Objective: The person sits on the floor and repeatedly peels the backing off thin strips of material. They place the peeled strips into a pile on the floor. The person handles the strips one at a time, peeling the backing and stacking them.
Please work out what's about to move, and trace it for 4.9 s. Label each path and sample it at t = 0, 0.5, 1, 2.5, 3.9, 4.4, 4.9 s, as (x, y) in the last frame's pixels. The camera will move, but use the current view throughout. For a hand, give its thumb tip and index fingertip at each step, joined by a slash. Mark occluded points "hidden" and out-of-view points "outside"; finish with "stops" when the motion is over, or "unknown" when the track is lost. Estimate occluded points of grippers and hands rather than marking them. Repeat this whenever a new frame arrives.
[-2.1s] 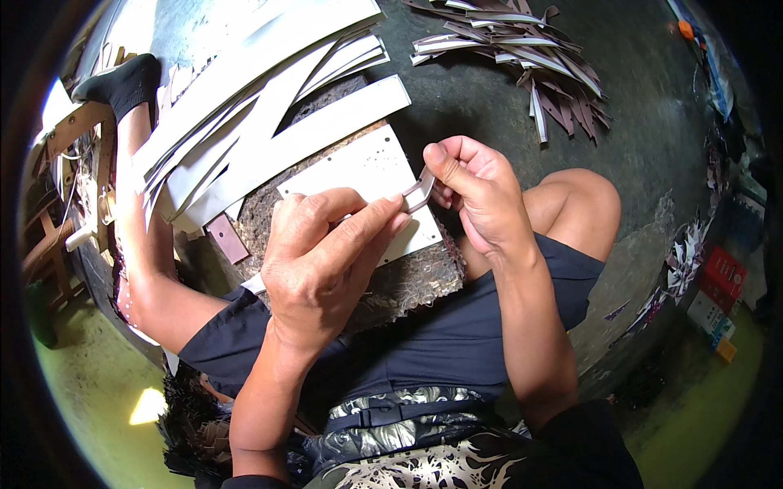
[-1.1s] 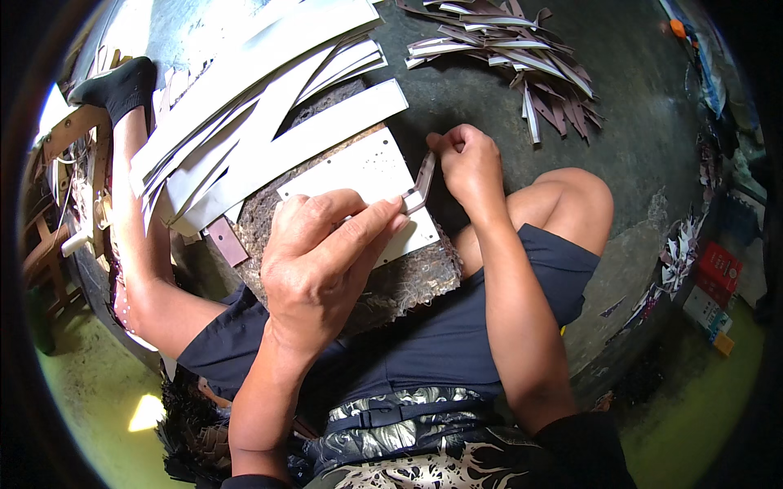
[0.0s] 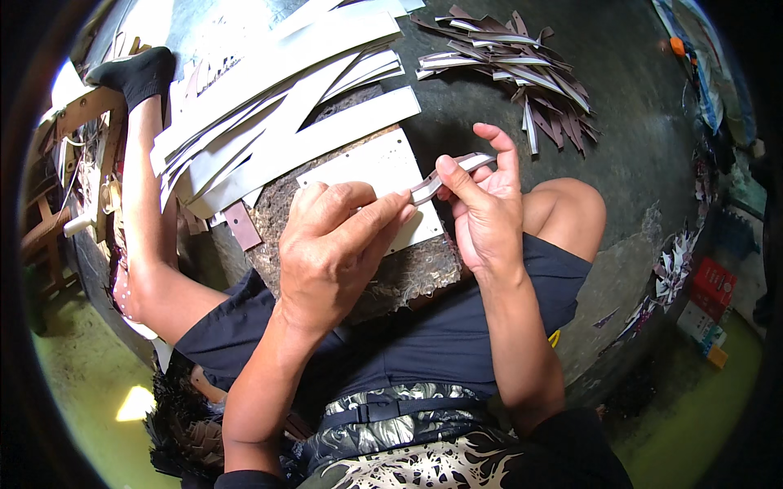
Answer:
white and brown strip: (445, 178) (503, 152) hidden hidden hidden hidden hidden
white and brown strip: (316, 141) (316, 141) (371, 142) (273, 278) (421, 199) stops
left hand: (398, 219)/(398, 199) (370, 171)/(363, 138) (348, 160)/(337, 142) (406, 218)/(408, 192) (398, 223)/(404, 197) stops
right hand: (444, 162)/(474, 126) (520, 134)/(548, 121) (417, 134)/(438, 84) (419, 168)/(415, 176) (429, 155)/(421, 171) (433, 149)/(430, 165) (432, 148)/(435, 166)

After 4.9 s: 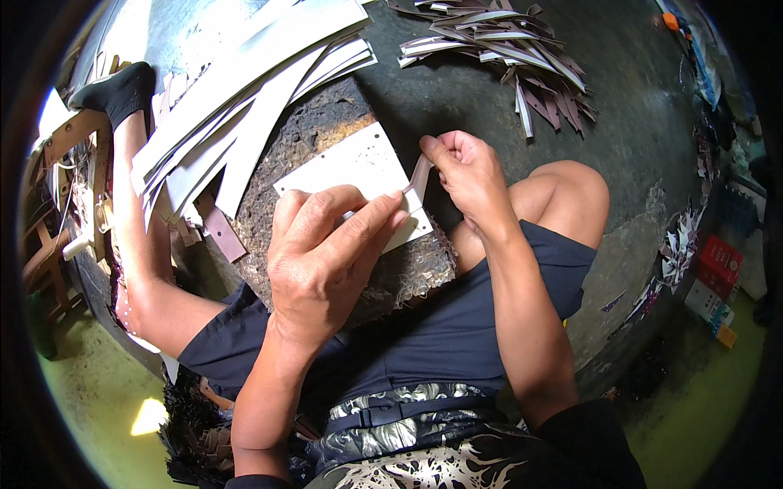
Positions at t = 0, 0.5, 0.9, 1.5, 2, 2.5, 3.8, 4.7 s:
white and brown strip: (414, 193) (415, 190) (420, 184) (423, 188) (425, 183) (383, 254) (404, 192) (404, 193)
left hand: (389, 223)/(392, 197) (389, 224)/(392, 197) (390, 222)/(393, 200) (386, 224)/(392, 198) (388, 221)/(396, 198) (358, 273)/(331, 212) (385, 217)/(390, 189) (383, 217)/(383, 197)
right hand: (421, 138)/(426, 156) (428, 135)/(437, 144) (452, 118)/(470, 131) (427, 153)/(468, 110) (432, 149)/(467, 118) (398, 273)/(387, 213) (401, 166)/(399, 170) (409, 151)/(404, 163)

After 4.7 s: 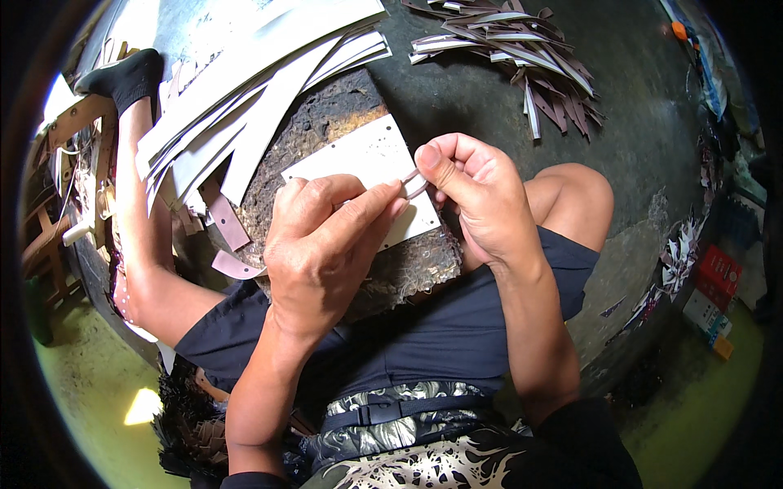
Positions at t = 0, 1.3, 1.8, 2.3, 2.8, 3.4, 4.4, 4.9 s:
white and brown strip: (412, 187) (421, 184) (425, 180) (437, 175) (431, 175) (521, 177) (395, 374) (390, 371)
left hand: (390, 210)/(391, 189) (390, 218)/(394, 191) (394, 218)/(395, 191) (396, 214)/(395, 193) (393, 218)/(398, 194) (448, 224)/(434, 173) (373, 355)/(377, 334) (366, 353)/(369, 337)
right hand: (419, 145)/(413, 158) (428, 135)/(431, 149) (447, 127)/(452, 140) (497, 109)/(485, 98) (436, 148)/(468, 111) (457, 199)/(553, 106) (400, 336)/(396, 318) (382, 326)/(379, 323)

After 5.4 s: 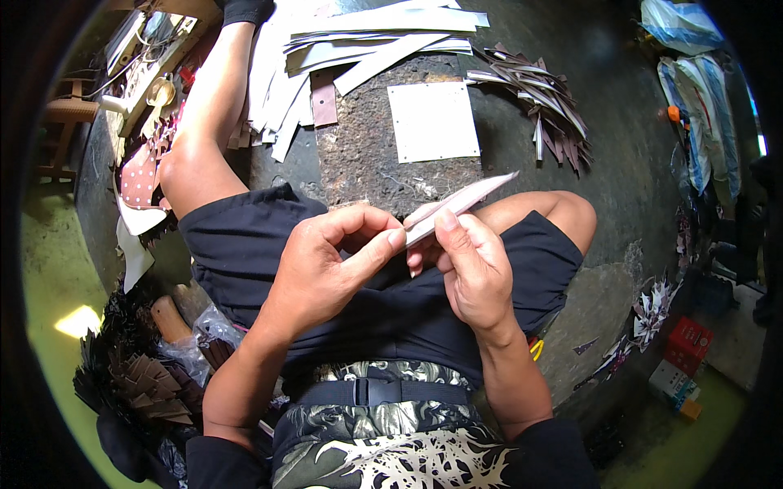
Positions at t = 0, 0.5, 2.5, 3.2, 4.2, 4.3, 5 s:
white and brown strip: (455, 204) (461, 201) (596, 86) stops
white and brown strip: hidden hidden hidden (455, 53) (345, 145) (345, 143) (339, 149)
stack of long white strips: (373, 39) (373, 39) (415, 34) (384, 42) stops
left hand: (397, 236)/(397, 235) (396, 233)/(396, 233) (421, 27)/(418, 19) (433, 55)/(433, 34) (458, 152)/(460, 136) (456, 149)/(459, 133) (453, 157)/(460, 136)
right hand: (433, 216)/(407, 220) (423, 212)/(407, 219) (505, 67)/(506, 55) (479, 63)/(484, 50) (470, 144)/(466, 138) (469, 144)/(466, 138) (471, 128)/(463, 141)

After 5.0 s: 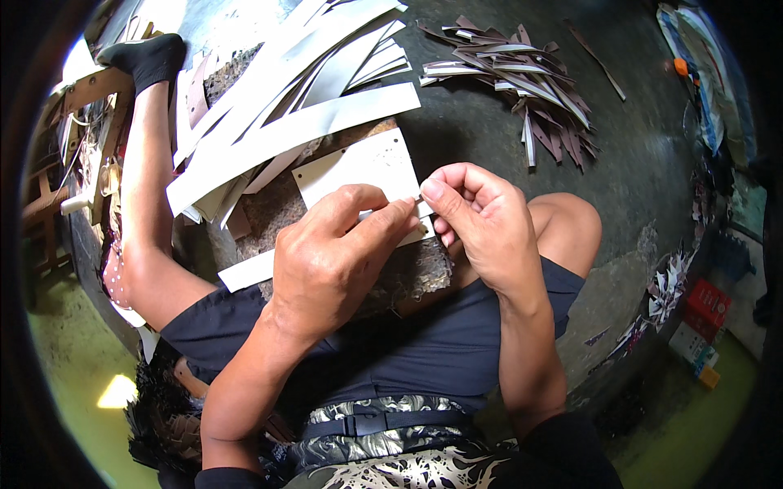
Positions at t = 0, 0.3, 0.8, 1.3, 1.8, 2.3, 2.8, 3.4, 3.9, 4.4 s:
white and brown strip: (264, 267) (262, 275) (418, 209) (420, 206) (421, 203) (422, 203) (425, 203) (436, 201) (433, 202) (454, 185)
right hand: (425, 180)/(419, 193) (424, 174)/(416, 190) (420, 170)/(413, 187) (425, 166)/(420, 182) (429, 159)/(426, 174) (434, 156)/(441, 172) (450, 148)/(462, 157) (431, 186)/(479, 133) (438, 176)/(476, 142) (462, 162)/(503, 139)

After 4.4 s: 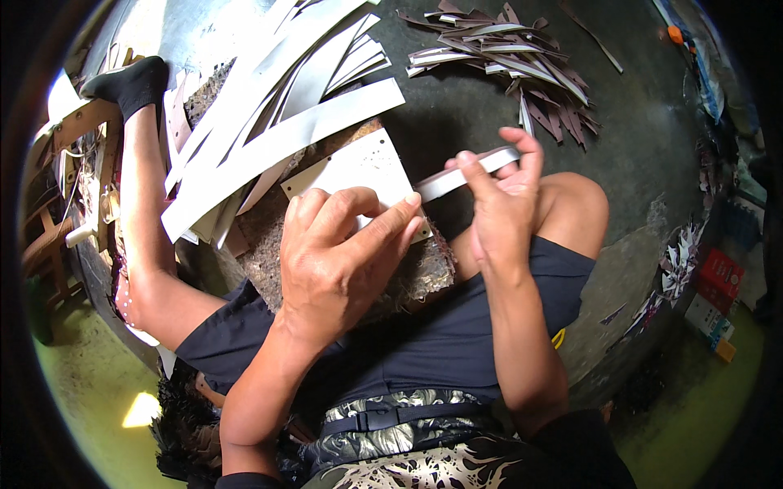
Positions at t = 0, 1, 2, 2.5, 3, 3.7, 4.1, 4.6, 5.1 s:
white and brown strip: (450, 178) (404, 194) (411, 203) (410, 206) (413, 203) (417, 200) (418, 200) (422, 195) (437, 186)
left hand: (401, 232)/(406, 203) (393, 224)/(392, 186) (393, 233)/(393, 204) stops
right hand: (458, 153)/(499, 124) (406, 201)/(411, 183) (412, 176)/(408, 186) (415, 168)/(411, 184) (420, 160)/(414, 175) (425, 151)/(426, 163) (427, 147)/(433, 162) (439, 143)/(452, 154) (488, 141)/(488, 112)

